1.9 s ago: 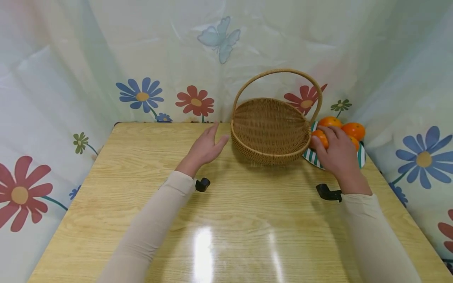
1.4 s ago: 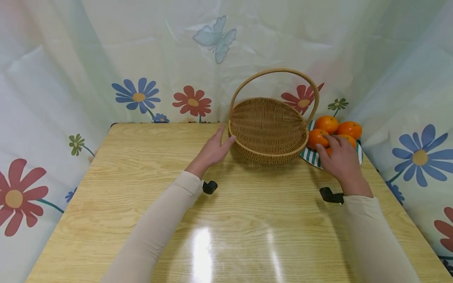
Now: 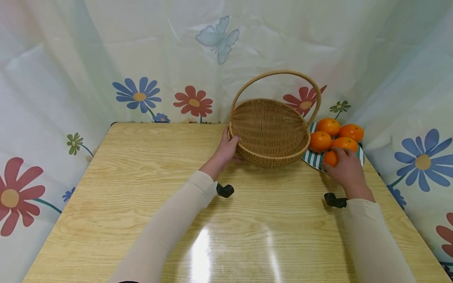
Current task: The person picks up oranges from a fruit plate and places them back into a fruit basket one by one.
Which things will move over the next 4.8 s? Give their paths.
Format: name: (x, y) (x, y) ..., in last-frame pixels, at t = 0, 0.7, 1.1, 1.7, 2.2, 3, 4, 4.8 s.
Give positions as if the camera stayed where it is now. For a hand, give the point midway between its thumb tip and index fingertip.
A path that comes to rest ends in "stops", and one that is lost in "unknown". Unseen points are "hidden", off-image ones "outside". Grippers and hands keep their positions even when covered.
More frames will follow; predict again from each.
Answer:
orange: (332, 159) (328, 148) (321, 137) (302, 132) (285, 139) (273, 148) (263, 141) (263, 141)
right hand: (339, 156) (335, 142) (326, 134) (306, 127) (289, 137) (277, 148) (287, 139) (321, 125)

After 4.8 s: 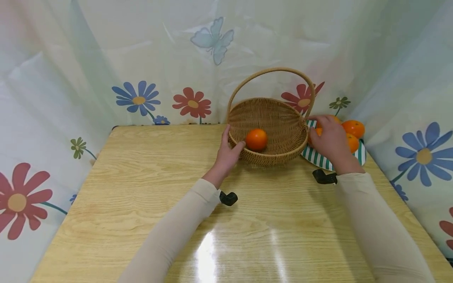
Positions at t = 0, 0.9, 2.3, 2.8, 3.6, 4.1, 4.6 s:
orange: (316, 136) (316, 136) (315, 138) (315, 140) (321, 129) (317, 121) (297, 128)
right hand: (320, 123) (326, 131) (321, 137) (320, 139) (330, 125) (327, 117) (306, 123)

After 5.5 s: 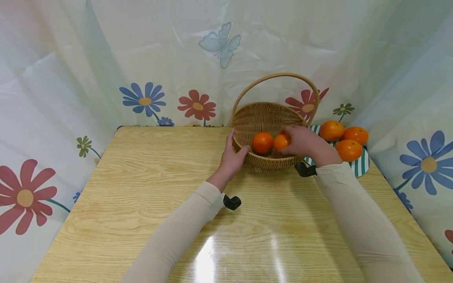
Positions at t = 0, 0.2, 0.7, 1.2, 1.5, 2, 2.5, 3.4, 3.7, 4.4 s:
orange: (282, 142) (281, 146) (279, 147) (276, 147) (273, 135) stops
right hand: (290, 142) (289, 144) (288, 145) (291, 141) (298, 138) (316, 129) (332, 127) (349, 137) (352, 141) (354, 147)

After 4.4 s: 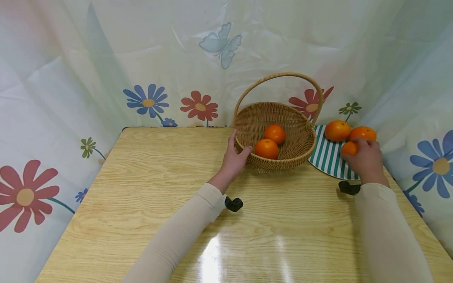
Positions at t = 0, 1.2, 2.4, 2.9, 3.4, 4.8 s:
orange: (351, 149) (340, 133) (292, 133) (287, 141) (284, 149) (280, 150)
right hand: (360, 147) (348, 129) (300, 131) (296, 140) (296, 142) (327, 127)

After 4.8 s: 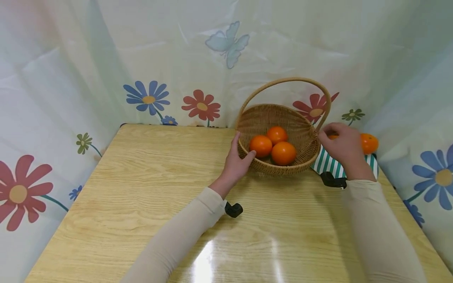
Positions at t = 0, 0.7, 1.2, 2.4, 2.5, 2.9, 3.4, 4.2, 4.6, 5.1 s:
right hand: (332, 133) (345, 129) (343, 130) (343, 135) (343, 136) (342, 136) (346, 132) (344, 133) (345, 132) (337, 131)

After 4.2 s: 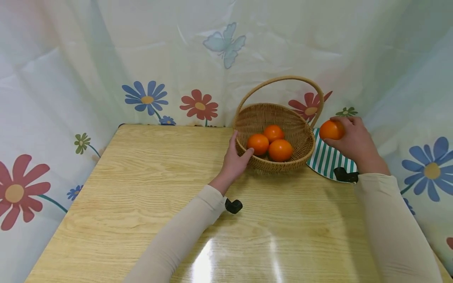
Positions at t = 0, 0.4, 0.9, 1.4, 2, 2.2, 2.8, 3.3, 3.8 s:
orange: (332, 131) (332, 130) (324, 129) (303, 131) (294, 132) (292, 135) (292, 138) stops
right hand: (337, 129) (338, 129) (330, 128) (309, 129) (302, 132) (301, 135) (306, 136) (322, 129) (333, 128)

